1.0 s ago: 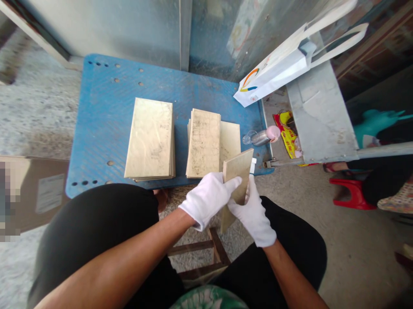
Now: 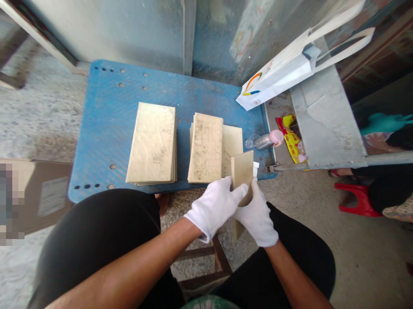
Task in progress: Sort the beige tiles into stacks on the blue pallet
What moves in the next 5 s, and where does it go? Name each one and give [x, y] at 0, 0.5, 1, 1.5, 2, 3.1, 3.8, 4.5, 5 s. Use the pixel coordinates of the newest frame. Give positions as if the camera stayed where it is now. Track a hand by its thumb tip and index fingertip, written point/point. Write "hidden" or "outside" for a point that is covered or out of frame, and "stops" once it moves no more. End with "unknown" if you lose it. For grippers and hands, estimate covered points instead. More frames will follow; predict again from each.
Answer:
beige tile: [242, 180] [240, 161] [234, 151] stops
left hand: [245, 186]/[242, 188] [248, 213]/[240, 204] [230, 228]/[232, 211] [227, 225]/[227, 211] [225, 231]/[227, 211] [221, 235]/[227, 219] [222, 234]/[226, 220] [219, 239]/[224, 222] [218, 240]/[224, 223]
right hand: [228, 203]/[254, 178] [227, 165]/[247, 158] [223, 156]/[241, 149] unknown

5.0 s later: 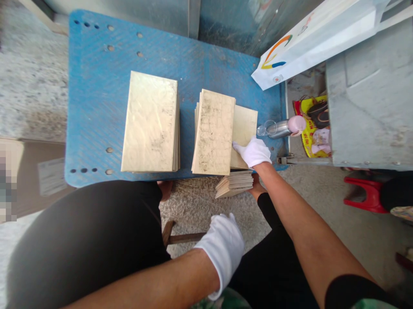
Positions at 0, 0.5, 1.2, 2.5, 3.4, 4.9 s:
right hand: [234, 144]/[251, 143] [234, 144]/[251, 143] [237, 144]/[253, 138] [239, 146]/[257, 137] stops

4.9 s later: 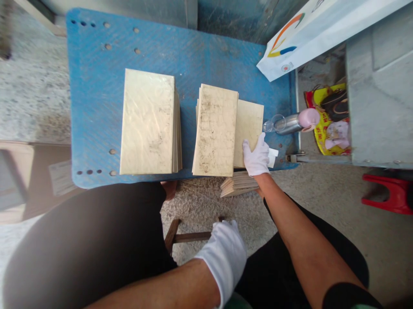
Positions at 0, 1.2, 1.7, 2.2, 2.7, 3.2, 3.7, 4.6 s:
beige tile: hidden hidden hidden [242, 188] [245, 199] [284, 215] [263, 186] [271, 177]
left hand: [225, 244]/[233, 227] [233, 255]/[244, 232] [246, 253]/[247, 238] unknown
right hand: [245, 142]/[264, 134] [261, 159]/[269, 154] [230, 188]/[262, 176] [229, 185]/[263, 176] [239, 192]/[268, 178] [268, 207]/[317, 180] [263, 197]/[300, 169] [250, 183]/[277, 155]

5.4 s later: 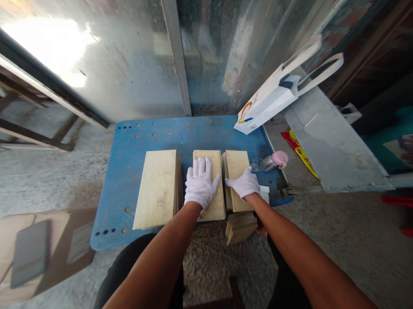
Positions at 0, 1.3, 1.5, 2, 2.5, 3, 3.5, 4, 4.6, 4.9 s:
beige tile with dark smudges: hidden hidden hidden hidden hidden hidden [245, 227] [244, 226] [259, 219] [249, 202]
right hand: [224, 180]/[251, 168] [223, 172]/[248, 159] [222, 173]/[248, 160] [223, 173]/[246, 160] [243, 184]/[261, 174] [231, 237]/[264, 228] [230, 229]/[263, 224] [232, 229]/[263, 221] [250, 205]/[287, 188] [239, 179]/[269, 164]

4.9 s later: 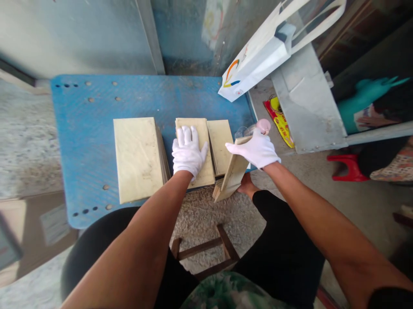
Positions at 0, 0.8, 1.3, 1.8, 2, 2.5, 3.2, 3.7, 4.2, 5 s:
beige tile with dark smudges: [236, 167] [224, 148] [223, 147] [223, 146] [223, 146] [223, 146] [223, 146] [223, 146] [223, 146] hidden
beige tile: hidden hidden hidden hidden hidden hidden [228, 187] [236, 185] [229, 165] [224, 150]
right hand: [227, 147]/[254, 132] [210, 128]/[225, 122] [206, 126]/[222, 122] [214, 113]/[224, 117] [231, 134]/[240, 132] [219, 193]/[241, 177] [218, 191]/[238, 177] [230, 181]/[253, 166] [221, 142]/[238, 139] [208, 125]/[220, 125]

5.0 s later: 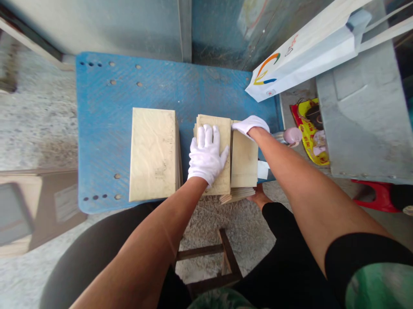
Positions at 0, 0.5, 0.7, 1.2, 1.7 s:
right hand: [232, 125]/[244, 127] [231, 121]/[242, 122] [231, 121]/[242, 123] [255, 151]/[268, 146] [230, 200]/[260, 193]

